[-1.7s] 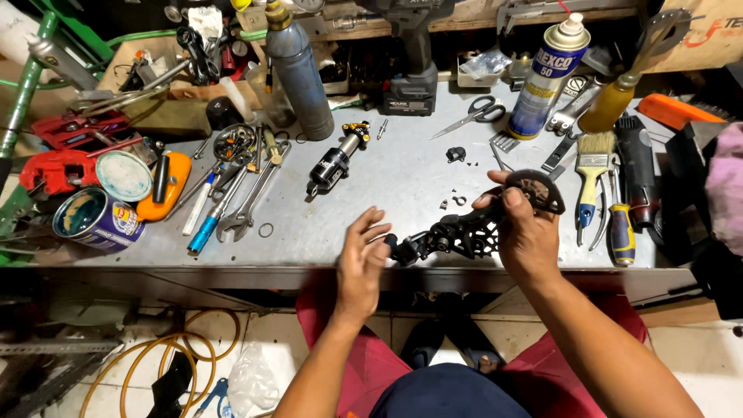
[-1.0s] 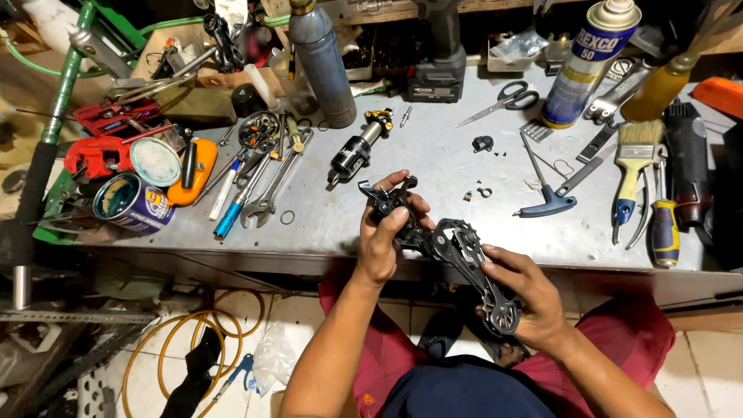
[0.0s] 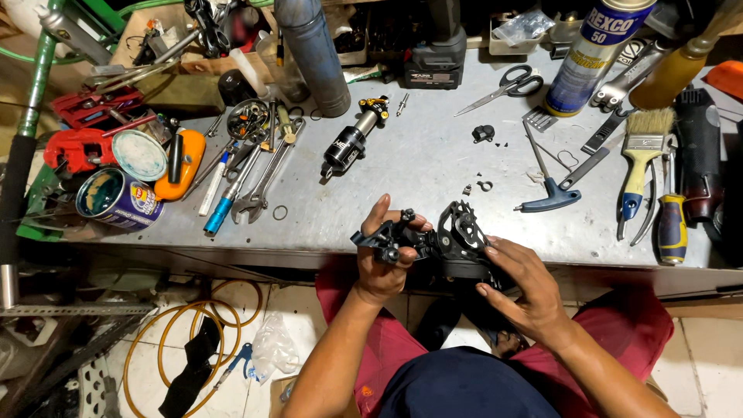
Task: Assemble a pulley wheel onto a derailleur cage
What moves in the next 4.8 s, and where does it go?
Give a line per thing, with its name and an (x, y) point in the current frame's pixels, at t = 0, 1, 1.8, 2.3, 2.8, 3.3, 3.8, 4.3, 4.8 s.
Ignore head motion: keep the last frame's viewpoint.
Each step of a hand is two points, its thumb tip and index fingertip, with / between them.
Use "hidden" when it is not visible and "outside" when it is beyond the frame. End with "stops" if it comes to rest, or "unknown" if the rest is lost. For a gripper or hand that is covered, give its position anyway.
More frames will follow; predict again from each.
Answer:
black bicycle rear derailleur: (437, 244) (424, 246) (415, 221) (422, 196) (439, 207) (450, 204) (432, 172) (423, 163) (434, 166)
left hand: (416, 249)/(384, 195) (411, 210)/(398, 183) (373, 190)/(371, 177) (369, 193)/(329, 170) (419, 233)/(423, 195) (433, 239)/(434, 203) (419, 215)/(411, 185) (419, 205)/(405, 177) (414, 201)/(417, 179)
right hand: (480, 286)/(488, 250) (454, 319)/(444, 281) (493, 254)/(482, 229) (505, 160)/(488, 162) (487, 144)/(474, 153) (488, 159)/(475, 151) (525, 202)/(521, 186) (574, 220)/(575, 220) (585, 230)/(581, 218)

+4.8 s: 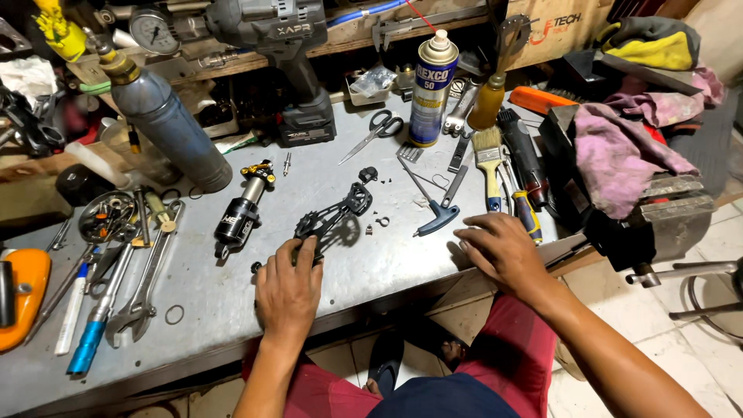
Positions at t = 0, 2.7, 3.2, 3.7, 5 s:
black bicycle rear derailleur: (324, 222) hidden (317, 215) (356, 259) (322, 232)

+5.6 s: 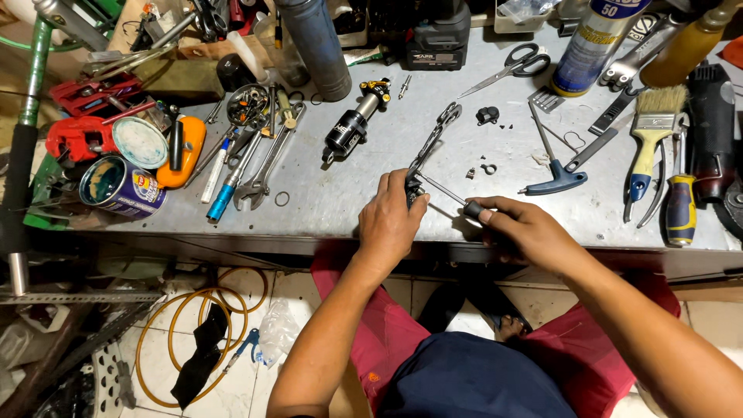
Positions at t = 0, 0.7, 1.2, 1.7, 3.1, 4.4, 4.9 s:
black bicycle rear derailleur: (423, 159) (418, 155) (420, 155) (418, 154) (419, 141) (414, 136) (405, 135)
green-handled screwdriver: (470, 209) (468, 197) (469, 199) (457, 200) (473, 174) (506, 164) (506, 164)
left hand: (425, 199)/(408, 176) (421, 197)/(405, 172) (422, 198)/(406, 172) (422, 196)/(406, 169) (424, 184)/(407, 157) (420, 179)/(402, 152) (407, 181)/(390, 159)
right hand: (483, 213)/(473, 204) (472, 205)/(482, 191) (468, 214)/(484, 194) (456, 202)/(460, 198) (466, 173)/(471, 167) (443, 151)/(449, 146) (437, 141)/(439, 130)

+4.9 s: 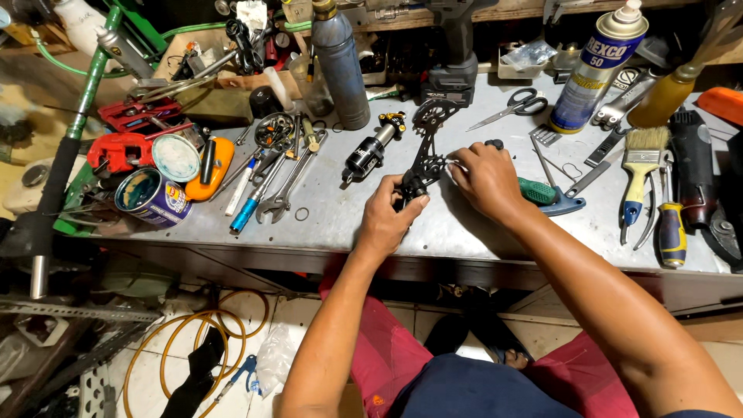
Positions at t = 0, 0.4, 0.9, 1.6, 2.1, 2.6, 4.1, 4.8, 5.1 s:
black bicycle rear derailleur: (425, 160) (427, 170) (433, 175) (423, 187) (416, 182) (416, 184) (427, 195) stops
blue T-handle hex key: (557, 195) (557, 195) (557, 195) (557, 195) (554, 200) (579, 188) (513, 249) (510, 259) (508, 257)
left hand: (425, 201)/(410, 181) (435, 215)/(416, 187) (435, 217)/(425, 191) (434, 165)/(434, 146) (409, 139)/(418, 143) (403, 134)/(423, 140) (436, 133)/(444, 167) (434, 140)/(444, 160) (429, 142)/(441, 162)
right hand: (452, 169)/(453, 159) (435, 163)/(434, 160) (443, 159)/(438, 163) (434, 162)/(439, 145) (553, 225)/(550, 205) (583, 205)/(592, 186) (500, 264)/(502, 252) (496, 264)/(520, 292) (499, 262)/(525, 293)

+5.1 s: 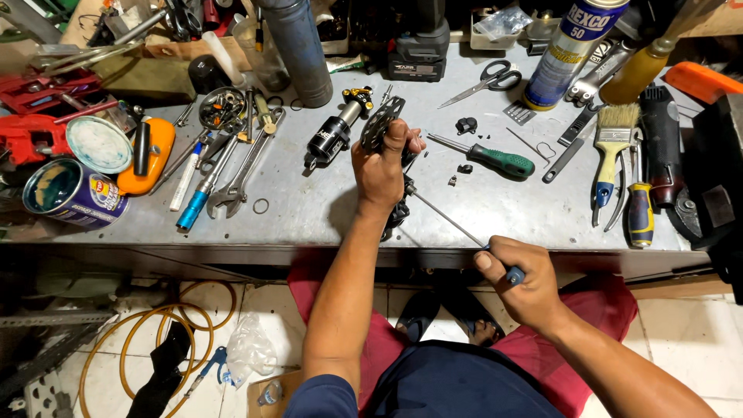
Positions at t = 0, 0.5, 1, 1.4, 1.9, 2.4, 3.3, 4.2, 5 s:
black bicycle rear derailleur: (401, 176) (400, 178) (390, 174) (397, 162) (408, 168) (416, 179) (413, 176) (432, 180) (425, 183)
blue T-handle hex key: (490, 252) (497, 254) (504, 262) (542, 152) stops
left hand: (401, 121)/(414, 143) (399, 129)/(414, 153) (376, 114)/(394, 138) (363, 102)/(389, 115) (385, 108)/(411, 127) (383, 111)/(408, 127) (385, 122)/(405, 99) (424, 137)/(409, 115) (417, 141)/(408, 129)
right hand: (478, 253)/(504, 285) (488, 247)/(500, 288) (491, 277)/(525, 289) (515, 165)/(547, 150) (491, 196)/(499, 169) (423, 256)/(429, 220) (426, 236)/(434, 200) (462, 201)/(425, 205) (461, 202)/(423, 215)

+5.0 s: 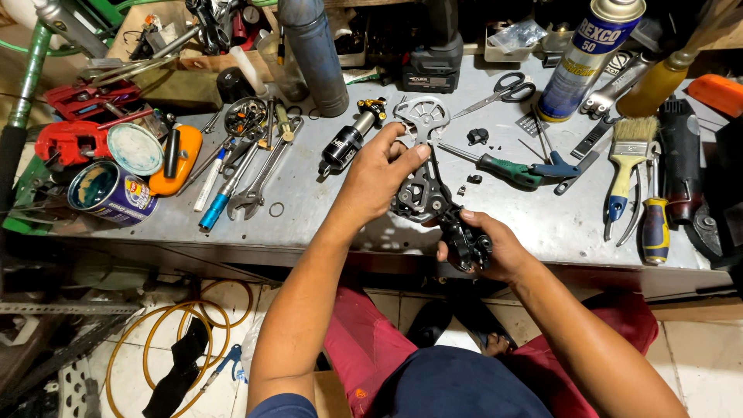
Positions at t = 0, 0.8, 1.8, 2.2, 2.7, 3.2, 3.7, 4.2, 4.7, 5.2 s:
black bicycle rear derailleur: (432, 193) (428, 191) (456, 208) (432, 198) (440, 203) (433, 215) (446, 215) (453, 215) (454, 223) (448, 234)
left hand: (423, 152)/(415, 141) (406, 146)/(399, 141) (464, 165)/(458, 176) (422, 219)/(450, 235) (450, 261)/(454, 219) (437, 245)/(455, 236) (439, 233)/(444, 253) (434, 234)/(448, 220) (438, 235)/(443, 198) (420, 245)/(427, 206)
right hand: (467, 212)/(430, 223) (467, 205)/(440, 229) (444, 207)/(432, 210) (455, 205)/(459, 179) (466, 198)/(479, 167) (459, 217)/(454, 195) (484, 200)/(437, 212) (474, 203)/(437, 230) (479, 200)/(437, 240) (472, 241)/(460, 259)

